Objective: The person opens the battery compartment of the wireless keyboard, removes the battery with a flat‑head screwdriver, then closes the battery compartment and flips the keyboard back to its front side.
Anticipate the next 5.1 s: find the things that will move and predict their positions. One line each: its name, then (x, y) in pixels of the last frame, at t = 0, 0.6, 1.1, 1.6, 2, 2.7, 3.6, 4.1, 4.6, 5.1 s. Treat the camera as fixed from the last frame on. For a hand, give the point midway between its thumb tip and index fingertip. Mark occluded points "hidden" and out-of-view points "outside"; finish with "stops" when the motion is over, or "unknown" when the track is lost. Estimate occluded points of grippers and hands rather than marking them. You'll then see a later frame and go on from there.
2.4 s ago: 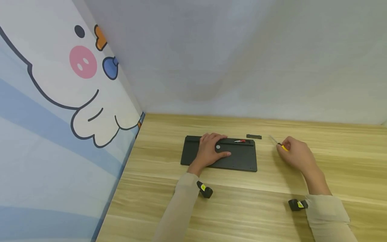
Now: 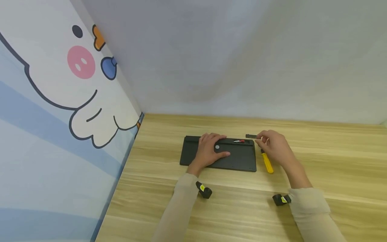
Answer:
small red and silver battery: (239, 141) (239, 141) (239, 141) (241, 140) (252, 136) (268, 135) (269, 137) (270, 138) (269, 137) hidden
right hand: (250, 140) (238, 141) (237, 141) (240, 139) (250, 136) (264, 133) (266, 136) (266, 137) (266, 137) (257, 136)

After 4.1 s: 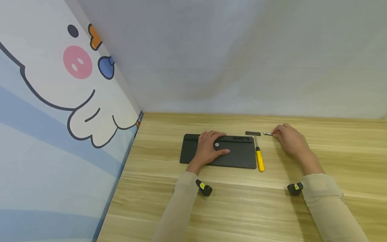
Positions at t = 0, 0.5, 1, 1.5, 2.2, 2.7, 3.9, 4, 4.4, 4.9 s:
black battery compartment cover: (253, 133) (253, 133) (253, 133) (252, 133) (252, 132) (252, 131) (245, 132) (245, 133) (242, 136) (240, 138)
right hand: (266, 134) (266, 134) (257, 132) (250, 133) (250, 133) (250, 131) (244, 130) (243, 131) (240, 134) (239, 135)

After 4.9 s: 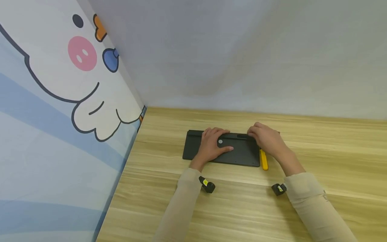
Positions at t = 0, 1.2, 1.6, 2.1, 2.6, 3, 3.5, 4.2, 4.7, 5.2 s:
black wireless keyboard: (221, 148) (221, 148) (221, 148) (221, 148) (221, 148) (221, 148) (221, 149) (222, 148) (225, 145) (228, 140)
right hand: (244, 133) (241, 137) (241, 138) (242, 138) (252, 145) (257, 151) (257, 153) stops

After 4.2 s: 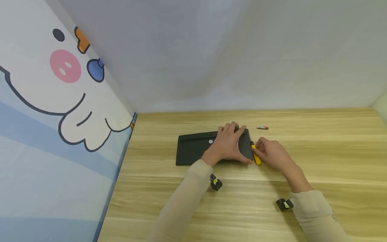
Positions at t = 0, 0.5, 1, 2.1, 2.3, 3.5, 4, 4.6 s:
black wireless keyboard: (214, 147) (216, 143) (217, 137) (205, 133) (203, 131) (209, 132) stops
left hand: (244, 142) (242, 134) (237, 124) (208, 113) (203, 112) (193, 111) (192, 112) (183, 112)
right hand: (249, 148) (250, 147) (249, 148) (250, 146) (250, 144) (220, 152) (219, 153) (226, 150)

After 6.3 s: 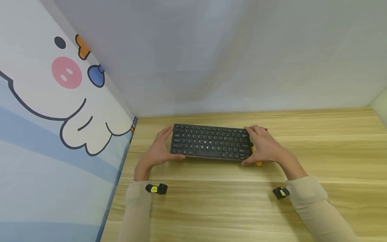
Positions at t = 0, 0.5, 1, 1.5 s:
left hand: (178, 140) (179, 145) (180, 147) (180, 148)

